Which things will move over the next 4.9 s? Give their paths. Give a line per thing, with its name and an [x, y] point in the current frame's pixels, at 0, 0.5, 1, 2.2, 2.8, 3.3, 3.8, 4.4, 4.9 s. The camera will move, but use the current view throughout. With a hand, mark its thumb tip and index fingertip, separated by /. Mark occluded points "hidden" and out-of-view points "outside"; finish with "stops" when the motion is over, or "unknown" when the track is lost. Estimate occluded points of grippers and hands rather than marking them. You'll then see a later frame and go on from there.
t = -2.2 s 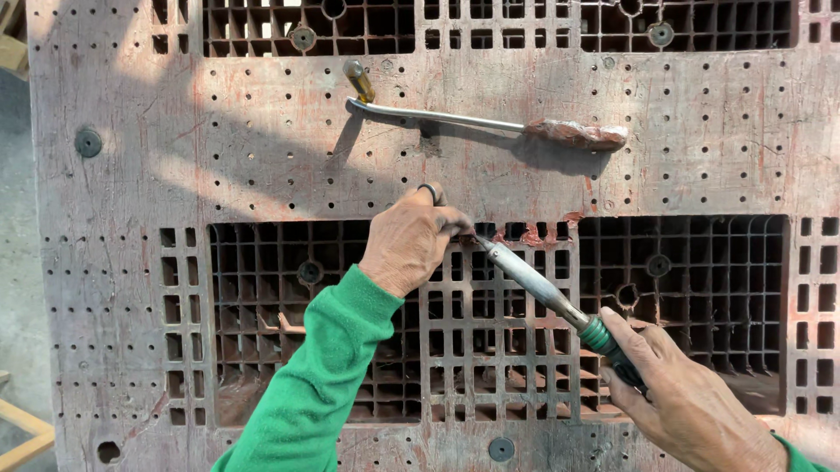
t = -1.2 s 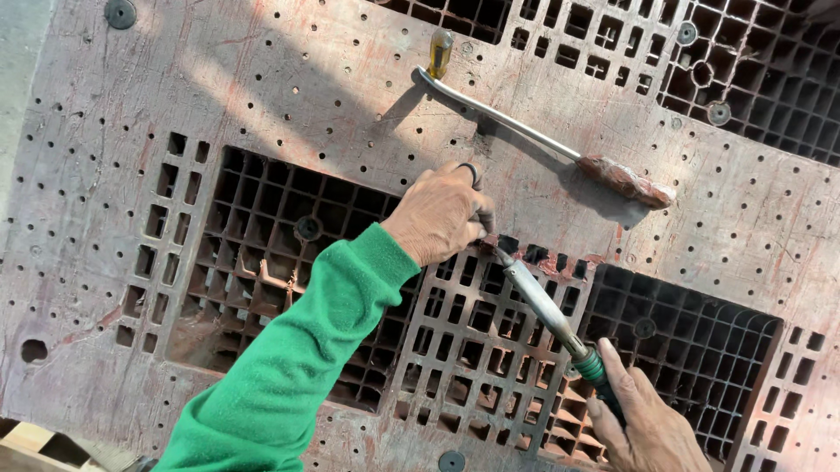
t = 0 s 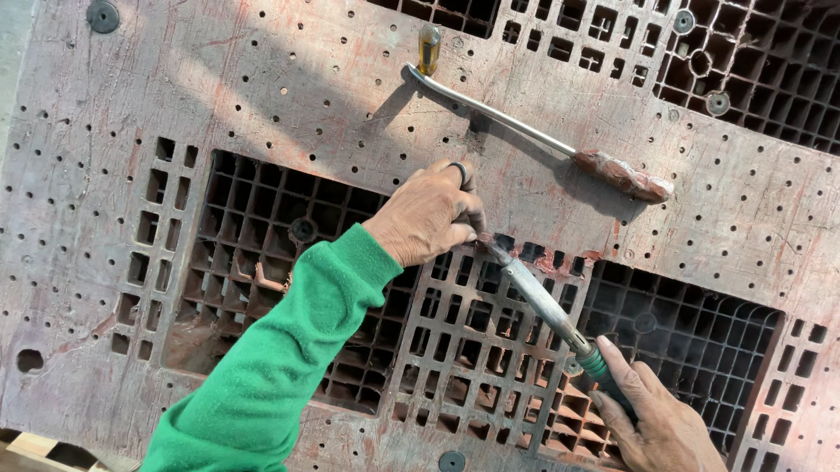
soldering iron with green and black handle: [566, 330] [567, 329] [566, 328] [568, 329] [568, 330] [569, 344] [529, 372] [539, 364] [521, 372]
small red plastic strip: [483, 237] [485, 237] [484, 238] [485, 239] [486, 240] [466, 184] [468, 198] [460, 209] [460, 209]
left hand: [475, 241]/[474, 233] [475, 241]/[472, 232] [476, 241]/[470, 233] [475, 245]/[467, 238] [478, 248]/[466, 239] [458, 196]/[450, 193] [460, 202]/[466, 195] [454, 199]/[455, 177] [446, 184]/[447, 175]
right hand: [596, 400]/[604, 334] [596, 402]/[606, 334] [595, 401]/[605, 333] [601, 398]/[606, 332] [599, 399]/[606, 332] [607, 417]/[610, 364] [567, 454]/[560, 421] [559, 455]/[574, 404] [523, 458]/[551, 405]

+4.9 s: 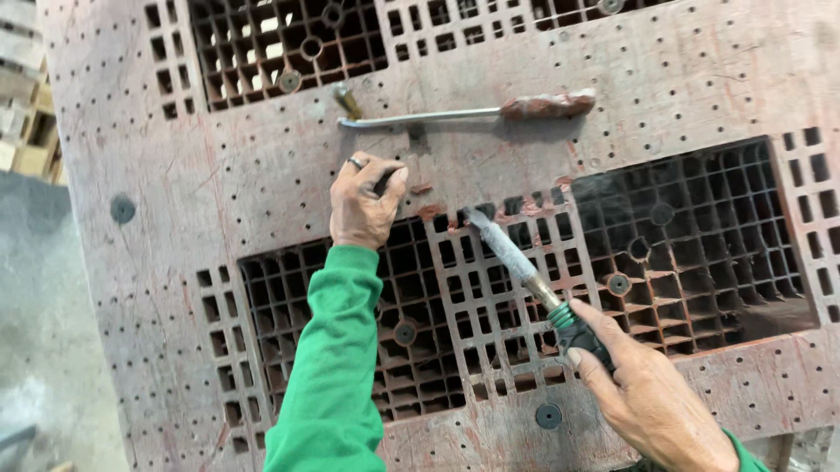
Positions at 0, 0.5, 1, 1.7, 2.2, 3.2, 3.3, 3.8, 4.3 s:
soldering iron with green and black handle: [539, 288] [547, 302] stops
left hand: [402, 173]/[399, 165] [413, 189]/[406, 177] [413, 187]/[406, 176] [415, 186]/[408, 173] [418, 186]/[409, 172] [414, 190]/[414, 171] [416, 192]/[415, 176] [410, 194]/[407, 191] [409, 193]/[405, 185]
right hand: [573, 354]/[580, 304] [579, 379]/[591, 332] [582, 383]/[596, 330] [590, 373]/[603, 315] [585, 367]/[604, 313] [587, 368]/[598, 316] [589, 376]/[604, 325] [589, 379]/[601, 319] [584, 375]/[600, 315]

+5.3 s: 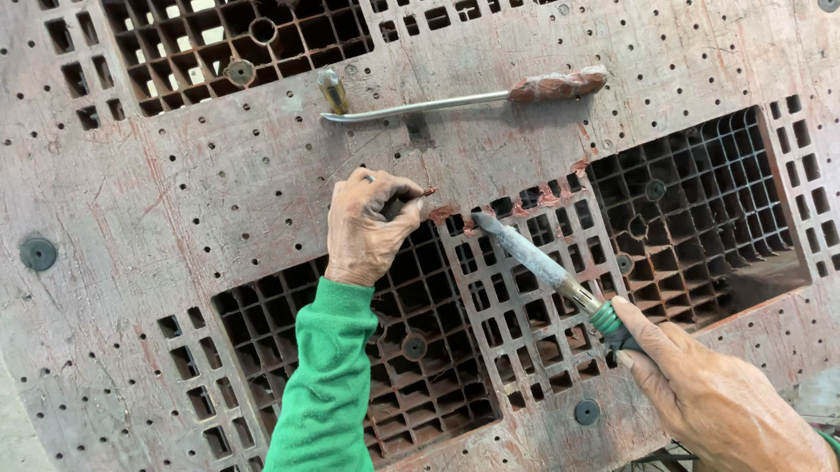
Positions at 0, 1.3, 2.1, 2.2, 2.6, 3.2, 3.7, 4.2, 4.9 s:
soldering iron with green and black handle: [576, 292] [576, 293] [580, 289] [584, 287] [582, 299] [593, 281] [600, 262] [585, 239] [575, 325]
small red plastic strip: [428, 193] [430, 199] [430, 198] [430, 200] [429, 200] [426, 202] [425, 203] [424, 201] [433, 215]
left hand: [418, 205]/[416, 198] [422, 210]/[419, 202] [421, 210]/[419, 204] [420, 210]/[420, 204] [419, 211]/[418, 205] [418, 212]/[416, 206] [420, 213]/[418, 206] [418, 213]/[416, 206] [424, 226]/[421, 224]
right hand: [629, 369]/[626, 305] [621, 365]/[622, 299] [626, 358]/[624, 296] [634, 359]/[634, 305] [640, 365]/[634, 313] [670, 364]/[656, 279] [708, 295]/[634, 260] [710, 246]/[623, 230] [641, 378]/[619, 329]

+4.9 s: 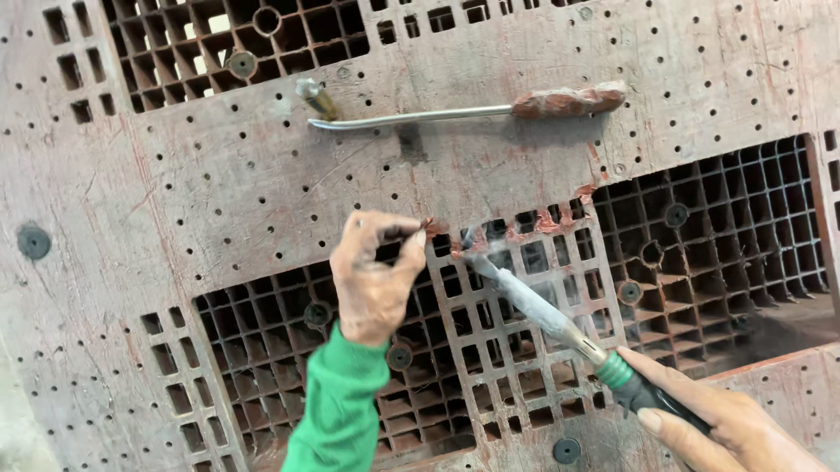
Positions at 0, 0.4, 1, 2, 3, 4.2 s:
soldering iron with green and black handle: [583, 345] [581, 302] [568, 306] [571, 302] [582, 366] [554, 335]
small red plastic strip: [427, 226] [445, 260] [463, 244] [464, 238] [467, 243] [469, 244]
left hand: [420, 233]/[414, 231] [440, 271]/[434, 265] [452, 246]/[449, 239] [454, 242]/[444, 242] [459, 238]/[444, 231] [469, 308]/[467, 315]
right hand: [644, 416]/[632, 357] [642, 377]/[634, 319] [635, 375]/[613, 312] [634, 371]/[615, 305] [624, 431]/[624, 374] [604, 412]/[598, 356]

